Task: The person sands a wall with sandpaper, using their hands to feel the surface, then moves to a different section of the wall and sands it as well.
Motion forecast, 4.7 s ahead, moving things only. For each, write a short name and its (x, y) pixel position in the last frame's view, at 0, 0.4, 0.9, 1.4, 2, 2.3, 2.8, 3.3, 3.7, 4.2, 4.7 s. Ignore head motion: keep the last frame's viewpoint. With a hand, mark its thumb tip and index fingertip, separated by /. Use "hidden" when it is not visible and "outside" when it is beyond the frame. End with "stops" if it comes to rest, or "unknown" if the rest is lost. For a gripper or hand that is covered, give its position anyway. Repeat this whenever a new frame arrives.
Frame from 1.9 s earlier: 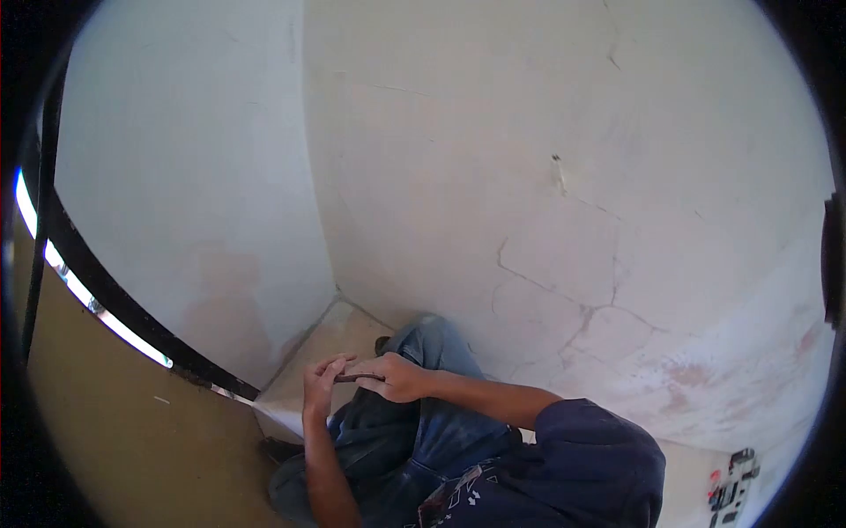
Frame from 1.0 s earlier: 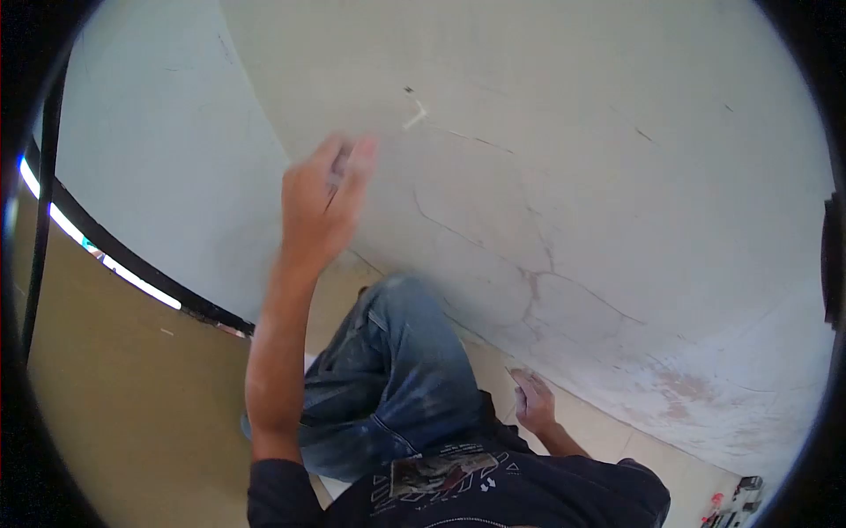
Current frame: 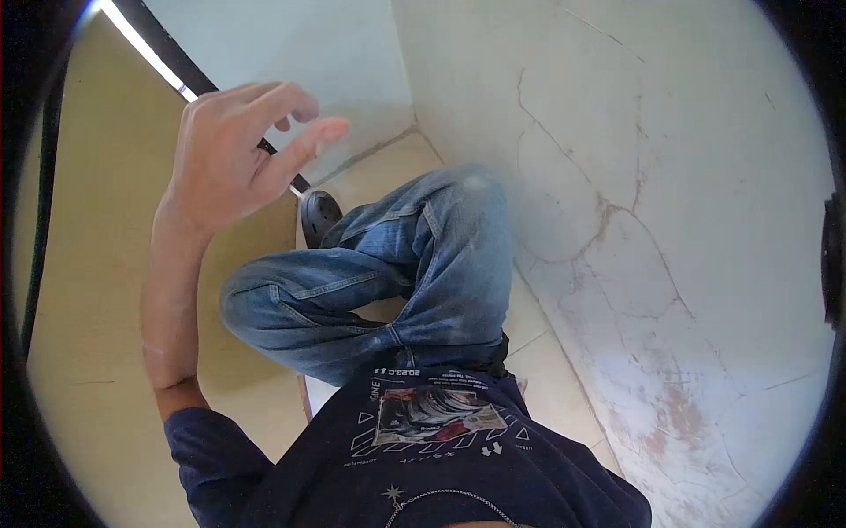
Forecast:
folded sandpaper sheet: hidden hidden hidden hidden (508, 395) (537, 382) (569, 163) (502, 24) (499, 25) (615, 38) outside
left hand: (322, 124)/(299, 117) (293, 186)/(272, 177) (294, 235)/(269, 217) (461, 133)/(445, 103) (421, 40)/(397, 42) (383, 57)/(372, 63) (430, 126)/(425, 136) (444, 155)/(427, 159) (442, 149)/(426, 154) (446, 158)/(431, 162) (446, 158)/(431, 161)
right hand: (496, 400)/(504, 384) (497, 399)/(506, 385) (494, 400)/(504, 386) (495, 394)/(507, 381) (490, 409)/(507, 388) (522, 382)/(544, 370) (567, 203)/(565, 151) (504, 60)/(495, 16) (504, 58)/(493, 17) (625, 75)/(606, 15) outside

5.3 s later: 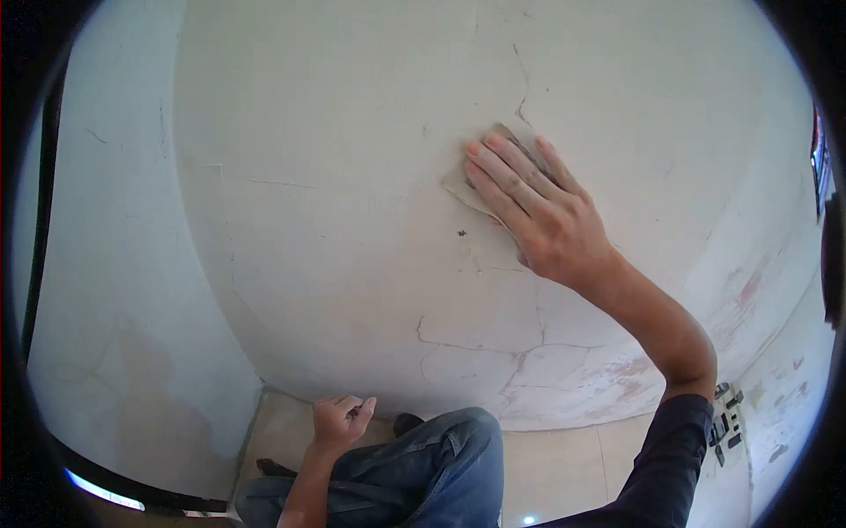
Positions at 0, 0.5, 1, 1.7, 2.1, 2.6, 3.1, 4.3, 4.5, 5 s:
folded sandpaper sheet: (486, 174) (493, 137) (493, 146) (428, 85) (450, 121) (526, 76) (548, 104) (310, 231) (338, 382) (276, 313)
left hand: (372, 401)/(360, 411) (373, 405)/(362, 415) (367, 400)/(356, 410) (368, 401)/(357, 412) (371, 402)/(359, 414) (368, 400)/(357, 410) (369, 401)/(357, 412) (354, 402)/(343, 404) (334, 399)/(302, 361) (289, 325)/(272, 288)
right hand: (509, 209)/(479, 165) (515, 169)/(485, 120) (511, 175)/(486, 126) (459, 123)/(429, 78) (479, 158)/(452, 110) (541, 113)/(529, 67) (567, 134)/(554, 83) (343, 255)/(293, 240) (362, 394)/(341, 380) (370, 351)/(374, 345)

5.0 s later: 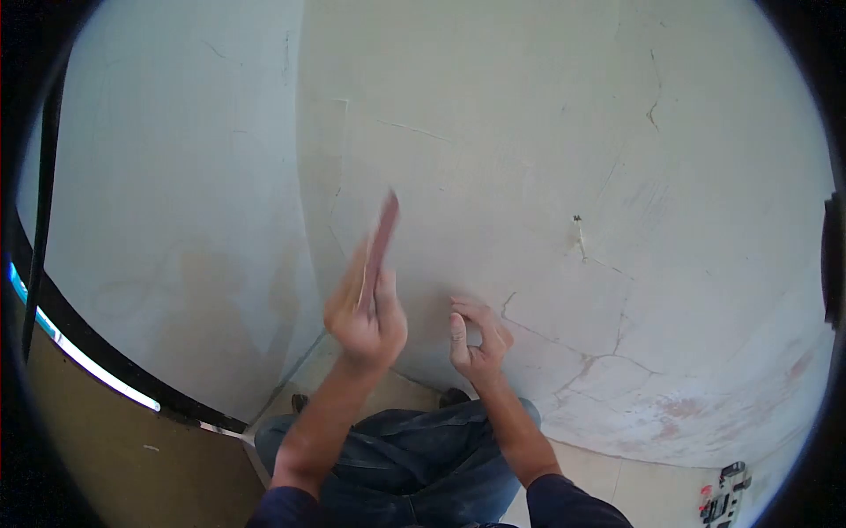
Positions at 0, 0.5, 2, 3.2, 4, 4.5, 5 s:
folded sandpaper sheet: (378, 248) (486, 36) (482, 128) (470, 132) (490, 116) (497, 173) (501, 218)
left hand: (388, 264)/(380, 224) (506, 89)/(497, 27) (506, 171)/(497, 115) (527, 199)/(483, 136) (525, 169)/(520, 119) (528, 203)/(532, 162) (529, 256)/(535, 224)
right hand: (452, 314)/(458, 309) (447, 336)/(450, 338) (554, 238)/(569, 286) (556, 233)/(566, 281) (561, 234)/(568, 281) (553, 237)/(566, 279) (568, 285)/(565, 286)

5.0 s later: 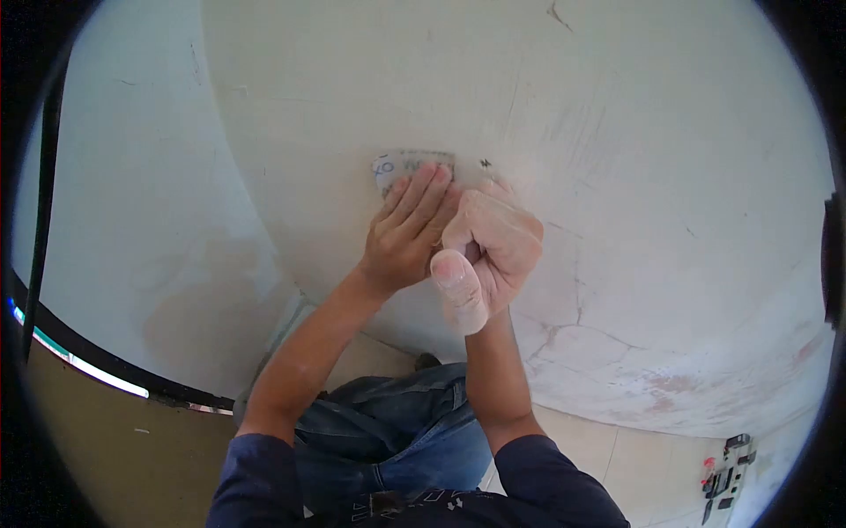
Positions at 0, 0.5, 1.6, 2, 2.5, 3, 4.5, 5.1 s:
folded sandpaper sheet: (412, 174) (417, 155) (262, 91) (342, 102) (331, 118) (339, 160) (361, 199) (379, 208)
left hand: (452, 214)/(454, 177) (446, 206)/(456, 166) (294, 118)/(281, 75) (361, 159)/(368, 108) (346, 168)/(343, 124) (372, 199)/(351, 155) (396, 231)/(383, 192) (414, 246)/(408, 208)
right hand: (424, 259)/(466, 253) (433, 287)/(471, 256) (420, 277)/(470, 258) (419, 277)/(469, 256) (424, 279)/(461, 258) (424, 301)/(449, 257) (419, 271)/(468, 259) (465, 327)/(474, 270)

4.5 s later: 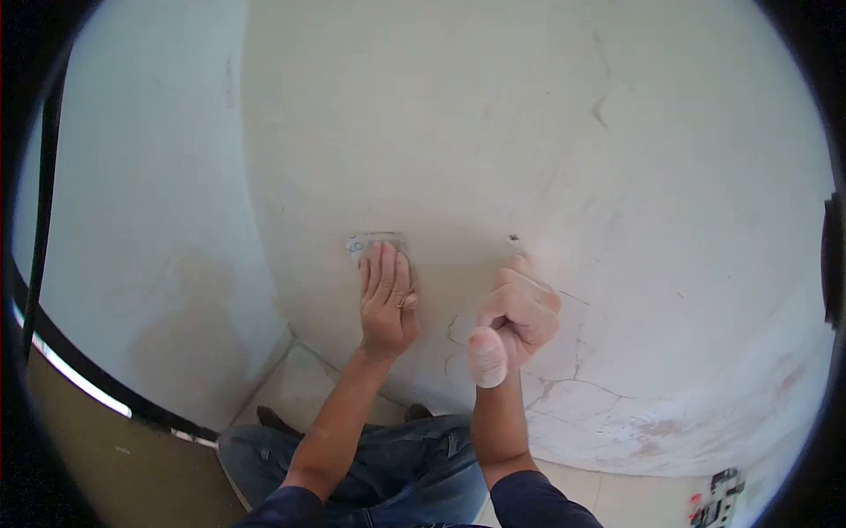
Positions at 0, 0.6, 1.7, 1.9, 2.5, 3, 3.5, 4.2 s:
folded sandpaper sheet: (378, 253) (395, 264) (438, 306) (454, 307) (469, 331) (467, 324) (475, 323) (456, 342)
left hand: (411, 288)/(399, 248) (425, 303)/(422, 267) (472, 344)/(468, 311) (490, 342)/(489, 310) (488, 375)/(496, 343) (466, 365)/(486, 340) (476, 364)/(493, 339) (468, 375)/(477, 352)
right hand: (463, 336)/(491, 322) (499, 384)/(498, 332) (534, 381)/(504, 385) (547, 383)/(511, 388) (627, 419)/(588, 435) (653, 352)/(627, 365) (643, 347)/(618, 367) (605, 362)/(586, 376)

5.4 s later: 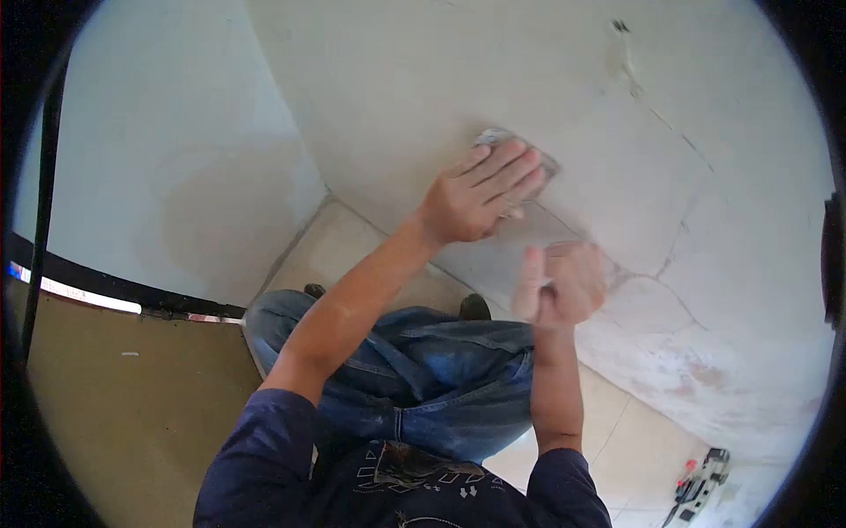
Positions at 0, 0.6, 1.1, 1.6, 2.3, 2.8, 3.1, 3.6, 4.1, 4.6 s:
folded sandpaper sheet: (516, 161) (431, 181) (430, 202) (367, 203) (371, 124) (405, 128) (387, 125) (373, 125) (381, 143) (458, 165)
left hand: (524, 208)/(536, 171) (442, 205)/(429, 170) (429, 229)/(428, 199) (339, 188)/(351, 198) (271, 149)/(308, 154) (286, 143)/(317, 153) (287, 145)/(315, 153) (300, 142)/(323, 156) (305, 140)/(328, 154) (313, 137)/(334, 149)
right hand: (541, 239)/(549, 272) (505, 235)/(512, 267) (416, 214)/(421, 184) (362, 236)/(349, 195) (377, 174)/(356, 135) (413, 185)/(375, 142) (401, 179)/(358, 136) (389, 169)/(353, 135) (394, 181)/(365, 145) (470, 206)/(433, 165)

